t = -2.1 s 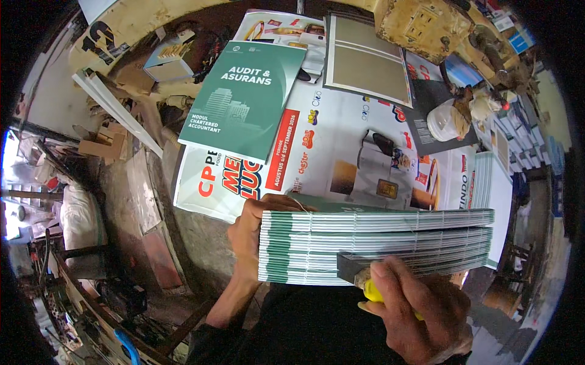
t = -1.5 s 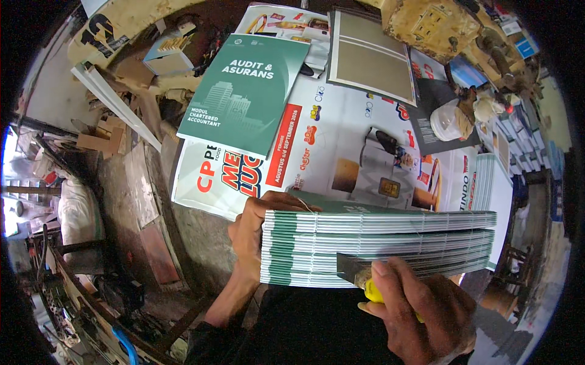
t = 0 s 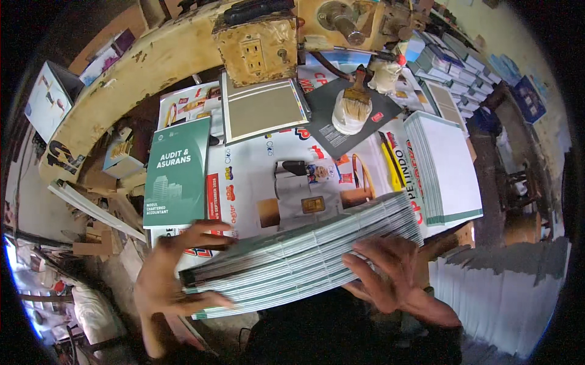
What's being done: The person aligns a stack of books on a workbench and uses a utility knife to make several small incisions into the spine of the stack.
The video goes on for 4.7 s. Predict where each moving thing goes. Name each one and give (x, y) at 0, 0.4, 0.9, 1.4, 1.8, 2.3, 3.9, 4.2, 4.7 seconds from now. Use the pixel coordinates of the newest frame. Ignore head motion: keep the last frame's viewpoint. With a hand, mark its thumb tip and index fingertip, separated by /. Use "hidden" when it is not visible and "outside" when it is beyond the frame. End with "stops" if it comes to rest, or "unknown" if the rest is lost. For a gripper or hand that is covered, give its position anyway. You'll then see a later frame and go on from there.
stack of green and white sewn books: (306, 260) (300, 238) (299, 237) (275, 257) (310, 233) (247, 231) (165, 174) stops
left hand: (235, 308)/(224, 227) (264, 275)/(264, 240) (260, 237)/(259, 225) (222, 306)/(207, 256) (246, 276)/(207, 253) (182, 252)/(193, 242) (187, 224)/(168, 192) outside (417, 213)/(430, 177)
right hand: (341, 283)/(346, 264) (342, 269)/(346, 269) (344, 267)/(345, 258) (345, 255)/(353, 187) (379, 225)/(383, 181) (298, 252)/(316, 178) (418, 186)/(423, 176) (468, 201)/(471, 206) (464, 202)/(475, 202)

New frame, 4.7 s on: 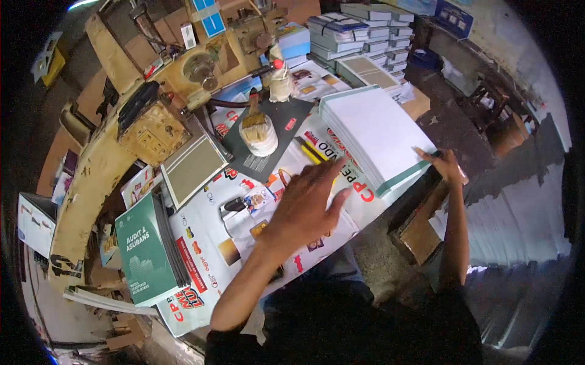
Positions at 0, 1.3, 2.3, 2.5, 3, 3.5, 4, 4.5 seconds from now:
stack of green and white sewn books: (377, 137) (413, 206) (315, 279) (297, 286) (280, 296) (251, 244) (254, 257) (249, 232)
left hand: (347, 197)/(344, 157) (382, 155)/(366, 152) (279, 306)/(265, 295) (229, 308)/(239, 299) (252, 310)/(234, 292) (222, 285)/(196, 273) (210, 290)/(193, 279) (218, 278)/(184, 271)
right hand: (421, 154)/(435, 147) (419, 260)/(411, 256) (388, 268)/(369, 269) (360, 271)/(353, 259) (334, 268)/(324, 259) (309, 247)/(307, 210) (302, 253)/(313, 188) (292, 248)/(299, 191)

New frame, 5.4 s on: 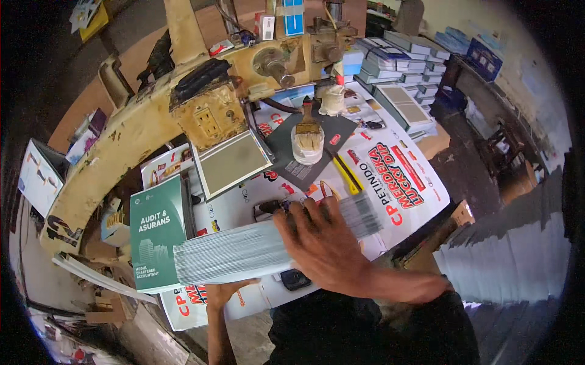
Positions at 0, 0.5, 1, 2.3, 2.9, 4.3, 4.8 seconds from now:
stack of green and white sewn books: (274, 245) (249, 196) (282, 199) (286, 205) (274, 242) (293, 256) (283, 239)
left hand: (254, 286)/(237, 262) (193, 296)/(129, 222) (263, 253)/(205, 209) (264, 255)/(240, 241) (232, 270)/(185, 230) (247, 292)/(213, 278) (254, 287)/(224, 265)
right hand: (296, 254)/(286, 217) (313, 263)/(334, 201) (309, 258)/(319, 222) (309, 266)/(322, 237) (305, 269)/(318, 229) (351, 263)/(359, 229) (334, 264)/(350, 215)

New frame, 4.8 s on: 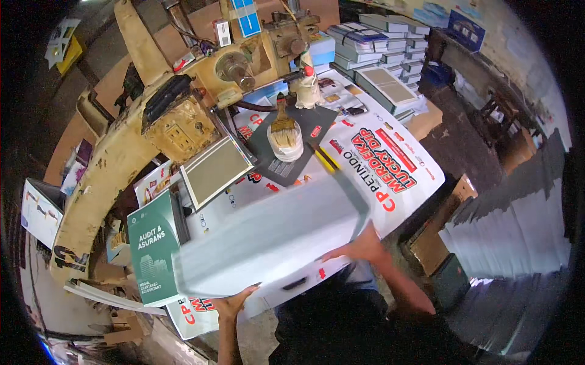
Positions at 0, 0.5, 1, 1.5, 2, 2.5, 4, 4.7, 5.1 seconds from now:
stack of green and white sewn books: (274, 239) (280, 251) (311, 261) (351, 248) (286, 260) (272, 279) (297, 258) stops
yellow utility knife: (324, 159) (324, 159) (324, 159) (324, 159) (324, 159) (324, 159) (324, 159) (386, 172) (385, 239)
left hand: (254, 289)/(222, 271) (248, 284)/(239, 275) (284, 307)/(275, 301) (335, 271)/(320, 241) (271, 284)/(233, 243) (252, 308)/(222, 298) (264, 304)/(223, 247) (267, 301)/(226, 248) (259, 309)/(223, 250)
right hand: (326, 259)/(339, 206) (325, 251)/(346, 241) (385, 269)/(373, 268) (381, 258)/(381, 244) (352, 291)/(336, 234) (335, 265)/(294, 217) (363, 187)/(359, 170) (378, 182)/(373, 159) (405, 266)/(388, 232)

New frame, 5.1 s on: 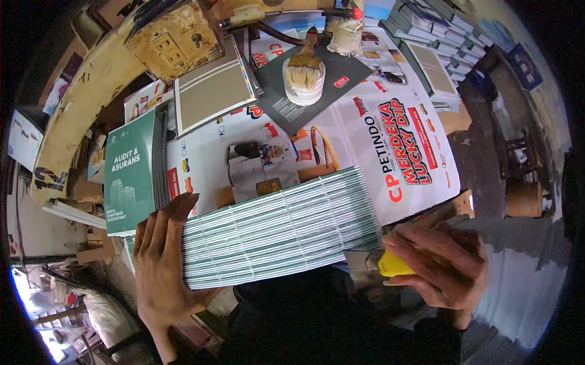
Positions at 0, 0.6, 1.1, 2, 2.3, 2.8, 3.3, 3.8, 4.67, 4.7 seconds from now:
stack of green and white sewn books: (270, 233) (267, 235) (266, 233) (265, 236) (264, 232) (253, 240) (255, 232) (258, 231) stops
yellow utility knife: (393, 264) (389, 263) (385, 259) (371, 260) (403, 255) (387, 206) (383, 202) stops
left hand: (216, 276)/(187, 200) (228, 273)/(192, 202) (227, 270)/(193, 200) (227, 274)/(196, 201) (232, 274)/(194, 188) (313, 279)/(303, 221) (307, 248)/(308, 232) (300, 236)/(302, 219) (310, 239)/(325, 203) (308, 241)/(324, 210)
right hand: (396, 289)/(396, 245) (396, 278)/(390, 242) (397, 274)/(391, 241) (384, 275)/(377, 241) (403, 275)/(404, 225) (346, 253)/(363, 165) (342, 247)/(360, 165) (344, 246)/(361, 166) stops

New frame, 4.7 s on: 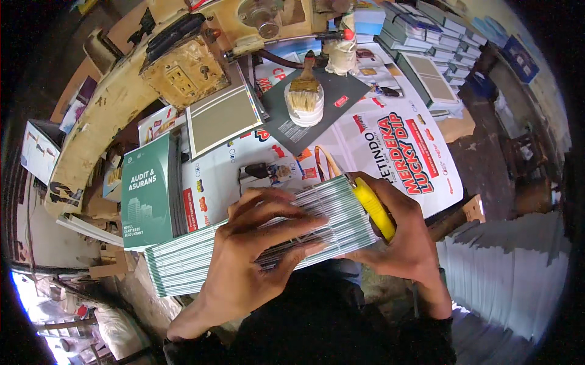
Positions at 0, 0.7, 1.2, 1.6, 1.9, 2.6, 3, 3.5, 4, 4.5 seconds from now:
stack of green and white sewn books: (265, 237) (268, 239) (265, 235) (261, 238) (253, 240) (253, 240) (257, 237) stops
yellow utility knife: (373, 207) (372, 208) (372, 206) (371, 200) (377, 174) (379, 181) (380, 188) stops
thin white binding thread: hidden hidden hidden (248, 227) (251, 223) hidden hidden hidden (462, 240) (439, 238)
left hand: (308, 248)/(320, 219) (284, 224)/(281, 215) (257, 207)/(261, 205) (243, 207)/(249, 209) (246, 200)/(256, 202) (323, 259)/(271, 171) (328, 249)/(285, 183) (324, 246)/(283, 181) (328, 256)/(288, 181) (316, 250)/(278, 176)
right hand: (343, 251)/(355, 178) (342, 252)/(357, 179) (346, 246)/(355, 176) (342, 248)/(351, 181) (375, 182)/(377, 164) (323, 219)/(329, 223) (448, 209)/(461, 206) unknown

